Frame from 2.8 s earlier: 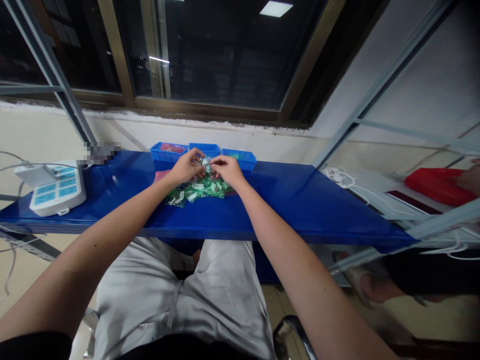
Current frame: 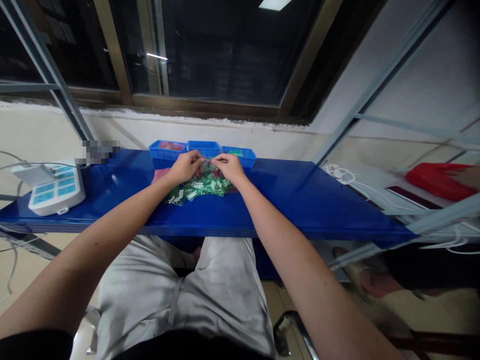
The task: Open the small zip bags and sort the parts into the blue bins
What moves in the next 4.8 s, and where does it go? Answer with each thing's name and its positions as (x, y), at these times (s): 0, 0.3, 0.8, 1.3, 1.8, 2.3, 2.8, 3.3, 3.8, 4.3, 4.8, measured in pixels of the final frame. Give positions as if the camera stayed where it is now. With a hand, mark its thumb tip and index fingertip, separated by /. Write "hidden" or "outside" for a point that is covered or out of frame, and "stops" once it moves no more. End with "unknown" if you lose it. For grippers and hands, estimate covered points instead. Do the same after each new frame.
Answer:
left hand: (204, 160)/(203, 164) (204, 161)/(202, 165) (205, 162)/(203, 160) (205, 163)/(202, 157) (195, 157)/(201, 155) (196, 150)/(204, 143) (197, 151)/(198, 148) (194, 150)/(197, 150) (192, 153)/(196, 153) (192, 160)/(193, 160) (204, 156)/(205, 158)
right hand: (212, 162)/(212, 164) (211, 160)/(213, 164) (211, 158)/(214, 157) (212, 162)/(216, 155) (214, 162)/(214, 161) (213, 164)/(210, 164) (218, 161)/(214, 162) (222, 159)/(219, 160) (223, 159)/(219, 160) (223, 161)/(218, 161) (216, 159)/(215, 157)

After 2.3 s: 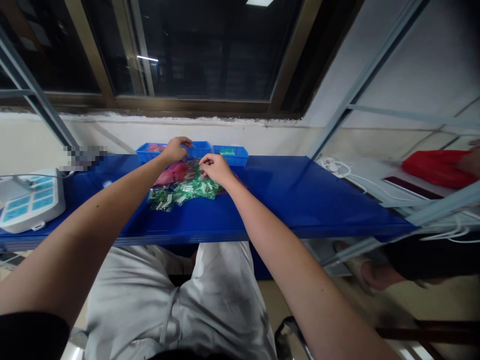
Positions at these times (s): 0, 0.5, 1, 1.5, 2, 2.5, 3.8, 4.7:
left hand: (185, 152)/(193, 144) (187, 153)/(188, 149) (183, 152)/(187, 152) (182, 155)/(185, 155) (181, 163)/(182, 162) (193, 158)/(193, 160) (199, 159)/(197, 156) (188, 157)/(183, 155)
right hand: (202, 166)/(200, 166) (207, 163)/(203, 163) (212, 160)/(209, 161) (213, 160)/(209, 161) (213, 162)/(208, 162) (206, 160)/(204, 158) stops

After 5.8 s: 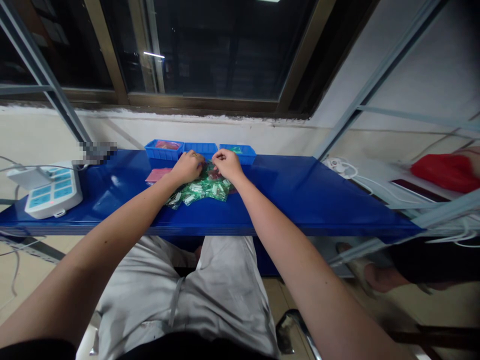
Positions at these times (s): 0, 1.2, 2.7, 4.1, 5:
small zip bag with green part: hidden hidden (224, 201) (226, 201) (207, 157)

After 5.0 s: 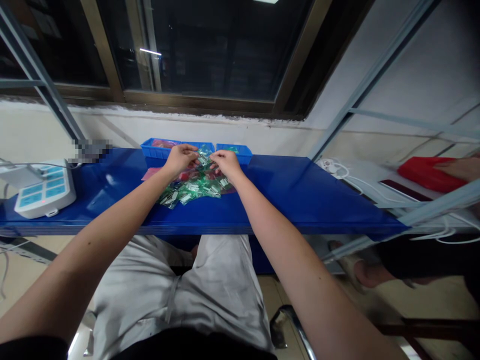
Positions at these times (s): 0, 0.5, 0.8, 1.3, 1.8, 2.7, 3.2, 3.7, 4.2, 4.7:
small zip bag with green part: (204, 157) (204, 161) (205, 159) (206, 151) (206, 152) (225, 151) (230, 146) hidden hidden hidden
left hand: (199, 154)/(198, 151) (200, 154)/(198, 154) (200, 156)/(199, 158) (203, 156)/(198, 153) (203, 157)/(199, 155) (198, 163)/(200, 163) (200, 170)/(202, 164) (198, 161)/(201, 160) (201, 157)/(199, 156) (199, 153)/(199, 156)
right hand: (209, 157)/(210, 158) (208, 157)/(209, 159) (210, 155)/(211, 157) (209, 151)/(214, 151) (209, 153)/(215, 147) (228, 150)/(227, 149) (227, 155)/(224, 148) (227, 153)/(221, 156) (206, 160)/(206, 159) (211, 158)/(209, 158)

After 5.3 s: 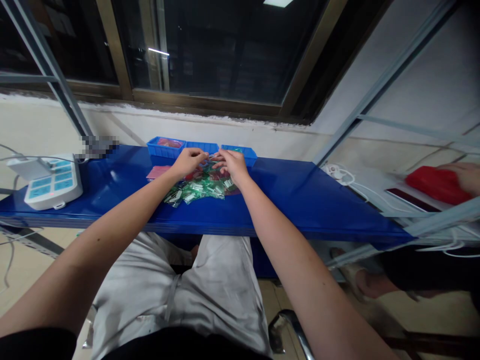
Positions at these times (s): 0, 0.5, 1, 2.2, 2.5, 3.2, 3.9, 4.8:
left hand: (208, 155)/(208, 161) (206, 161)/(205, 155) (203, 160)/(204, 153) (188, 160)/(197, 154) (191, 163)/(193, 158) (195, 157)/(196, 158) (208, 157)/(208, 158) (208, 153)/(207, 151)
right hand: (215, 150)/(215, 156) (212, 161)/(213, 157) (215, 157)/(213, 156) stops

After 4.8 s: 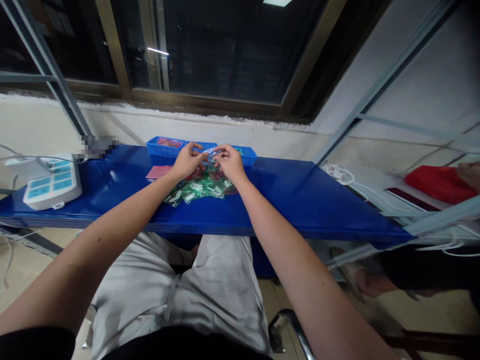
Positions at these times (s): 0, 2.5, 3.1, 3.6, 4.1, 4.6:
left hand: (207, 153)/(207, 151) (203, 167)/(209, 164) (208, 156)/(206, 156) (209, 162)/(207, 160) (210, 157)/(209, 159) (208, 160)/(205, 150)

